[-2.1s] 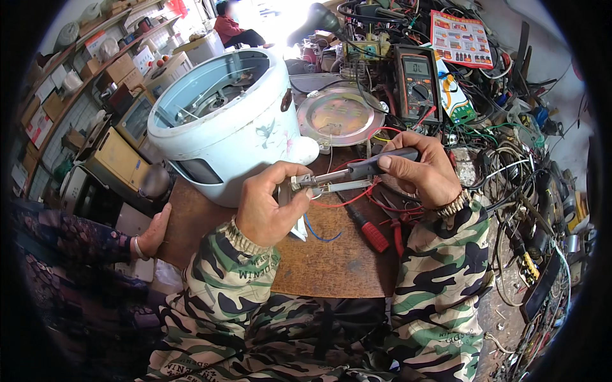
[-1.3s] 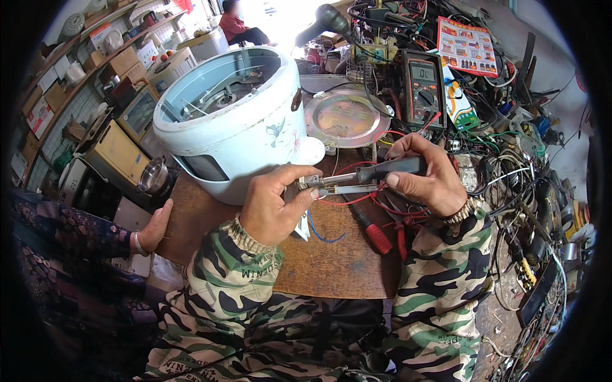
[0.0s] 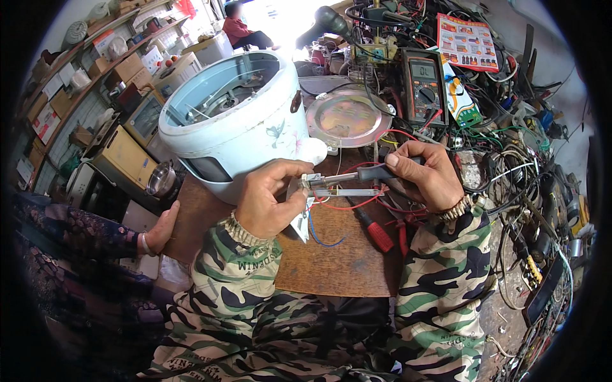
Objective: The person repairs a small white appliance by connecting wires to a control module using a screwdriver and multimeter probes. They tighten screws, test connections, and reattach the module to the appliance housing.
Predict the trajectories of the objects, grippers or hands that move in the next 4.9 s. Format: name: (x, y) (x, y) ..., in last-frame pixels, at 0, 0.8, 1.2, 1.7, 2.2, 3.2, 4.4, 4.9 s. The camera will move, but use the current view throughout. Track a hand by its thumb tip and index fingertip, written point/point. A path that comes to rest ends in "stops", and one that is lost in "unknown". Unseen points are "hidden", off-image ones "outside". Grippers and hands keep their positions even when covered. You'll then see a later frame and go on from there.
black-handled socket screwdriver: (373, 173) (371, 175) (373, 171) (374, 170) (375, 172) (375, 175) (391, 159) (396, 175)
left hand: (299, 192)/(309, 167) (304, 194)/(308, 175) (307, 195)/(311, 175) (306, 192)/(310, 176) (305, 191)/(309, 175) (308, 191)/(309, 174) (307, 182)/(313, 159) (292, 188)/(300, 161)
right hand: (388, 158)/(393, 172) (389, 164)/(392, 172) (389, 174)/(395, 162) (389, 175)/(396, 163) (389, 170)/(395, 168) (391, 163)/(396, 177) (401, 154)/(407, 163) (386, 154)/(391, 148)

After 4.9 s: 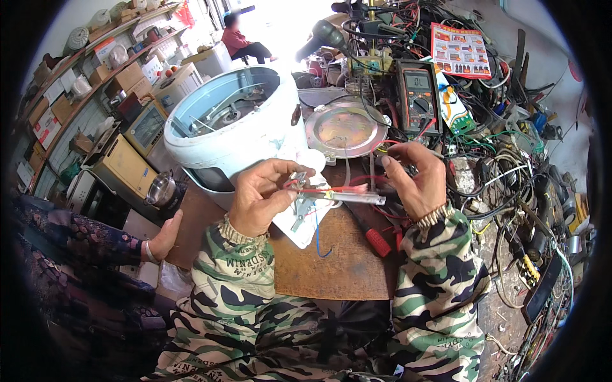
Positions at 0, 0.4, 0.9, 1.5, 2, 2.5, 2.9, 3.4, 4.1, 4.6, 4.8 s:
white control panel module with metal lever and wires: (303, 203) (309, 229) (318, 189) (319, 195) (321, 201) (329, 212) (329, 211) (330, 212) (328, 215) stops
black-handled socket screwdriver: (394, 181) (402, 197) stops
left hand: (294, 195)/(302, 170) (293, 219)/(311, 202) (318, 203)/(307, 163) (310, 189)/(304, 177) (309, 190)/(305, 180) (316, 198)/(315, 190) (322, 200)/(319, 188) (321, 197)/(316, 190) (323, 200)/(319, 190) (325, 204)/(319, 194) (324, 205)/(319, 196)
right hand: (384, 163)/(388, 157) (322, 220)/(319, 208) (332, 194)/(335, 188) (316, 219)/(324, 191) (326, 200)/(323, 185) (334, 196)/(322, 177) (335, 189)/(324, 178) (333, 191)/(322, 181) (333, 197)/(328, 180) (332, 202)/(330, 187) (332, 203)/(331, 189)

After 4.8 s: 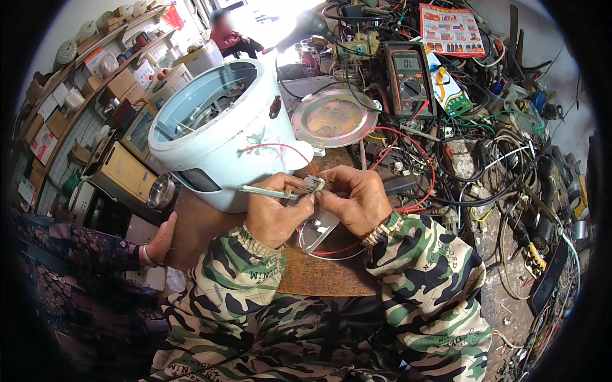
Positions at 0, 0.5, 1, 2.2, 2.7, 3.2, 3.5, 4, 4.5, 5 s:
white control panel module with metal lever and wires: (317, 212) (318, 210) (319, 212) (300, 198) (298, 206) (300, 204) (294, 203) (290, 206) (282, 210) (278, 215)
left hand: (313, 199)/(307, 189) (310, 197)/(307, 181) (310, 197)/(304, 159) (295, 182)/(295, 176) (296, 185)/(304, 172) (293, 182)/(302, 171) (291, 182)/(293, 168) (283, 188)/(286, 177) (267, 192)/(271, 177) (265, 199)/(270, 184)
right hand: (320, 196)/(319, 182) (320, 191)/(313, 174) (329, 191)/(316, 175) (331, 182)/(329, 180) (332, 182)/(325, 184) (332, 182)/(326, 182) (378, 136)/(358, 144) (423, 165)/(425, 158) (437, 184)/(442, 176) (374, 147)/(393, 147)

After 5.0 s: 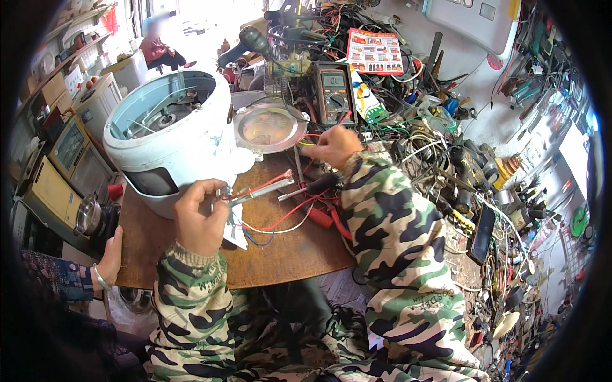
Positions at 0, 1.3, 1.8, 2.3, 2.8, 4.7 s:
white control panel module with metal lever and wires: (232, 215) (231, 213) (251, 211) (245, 211) (237, 214) (253, 240)
red multimeter probe: hidden (345, 142) (311, 162) (305, 166) (291, 172) (308, 170)
black multimeter probe: hidden (334, 127) (308, 150) (300, 146) (281, 165) (289, 166)
left hand: (219, 201)/(222, 187) (234, 196)/(231, 178) (251, 204)/(248, 187) (238, 203)/(234, 188) (238, 203)/(232, 187) (229, 193)/(235, 183)
right hand: (306, 152)/(321, 151) (342, 111)/(344, 100) (313, 122)/(305, 128) (294, 134)/(294, 132) (279, 159)/(282, 159) (294, 143)/(287, 161)

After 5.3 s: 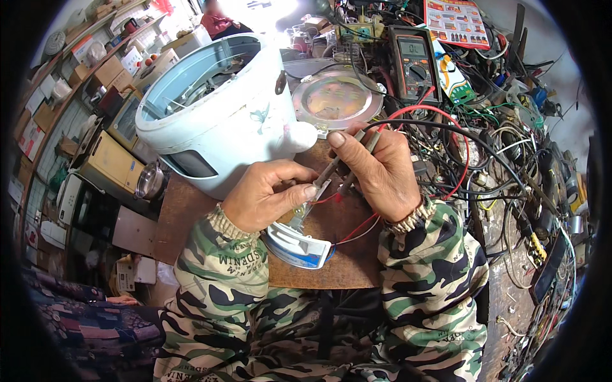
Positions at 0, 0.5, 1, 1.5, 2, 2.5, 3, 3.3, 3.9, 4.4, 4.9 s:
red multimeter probe: (359, 164) (373, 183) (346, 246) (346, 246) (342, 247) (332, 251) (331, 251) (339, 249) (337, 247) stops
black multimeter probe: (338, 161) (328, 156) (325, 163) (343, 181) (333, 159) (322, 168) (322, 169) (332, 163) (333, 161) (311, 153) (302, 155)
left hand: (314, 190)/(318, 180) (310, 188)/(311, 181) (301, 192)/(311, 178) (321, 202)/(323, 189) (312, 194)/(312, 183) (308, 197)/(308, 187) (307, 198)/(307, 187) (313, 194)/(311, 182) (314, 193)/(315, 182) (307, 184)/(306, 180) (300, 187)/(298, 180)
right hand: (336, 135)/(331, 156) (367, 175)/(362, 176) (336, 252)/(333, 238) (334, 252)/(331, 235) (330, 254)/(327, 236) (325, 251)/(321, 234) (326, 253)/(320, 237) (332, 247)/(326, 233) (330, 246)/(326, 232) stops

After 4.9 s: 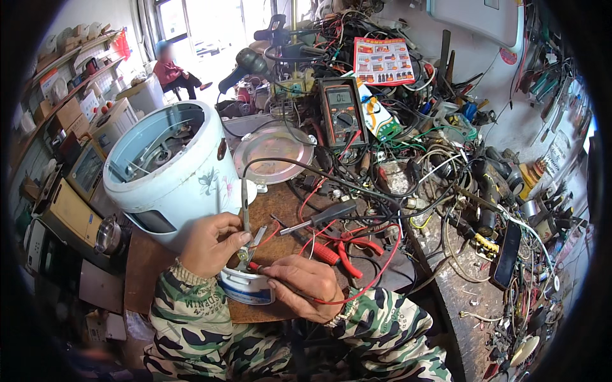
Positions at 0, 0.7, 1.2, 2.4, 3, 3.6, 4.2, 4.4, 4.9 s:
white control panel module with metal lever and wires: (246, 280) (242, 275) (236, 264) (233, 265) (235, 266) (240, 266) (237, 269) (239, 276) (250, 270)
red multimeter probe: (281, 284) (284, 277) (279, 273) (277, 272) (278, 272) (279, 275) (298, 218) (278, 222) (301, 211)
black multimeter probe: (245, 209) (251, 200) (239, 189) (235, 188) (238, 188) (232, 196) (252, 196) (262, 205) (286, 197)
left hand: (247, 237)/(244, 231) (251, 229)/(251, 221) (243, 221)/(241, 214) (242, 220)/(241, 213) (245, 220)/(242, 214) (239, 224)/(239, 217) (250, 229)/(250, 217) (256, 233)/(259, 218) (250, 279)/(235, 252)
right hand: (276, 284)/(270, 270) (277, 276)/(272, 264) (271, 270)/(265, 258) (271, 270)/(265, 258) (272, 270)/(267, 259) (270, 274)/(267, 261) (264, 216)/(270, 220) (252, 208)/(254, 211) (285, 190)/(287, 189)

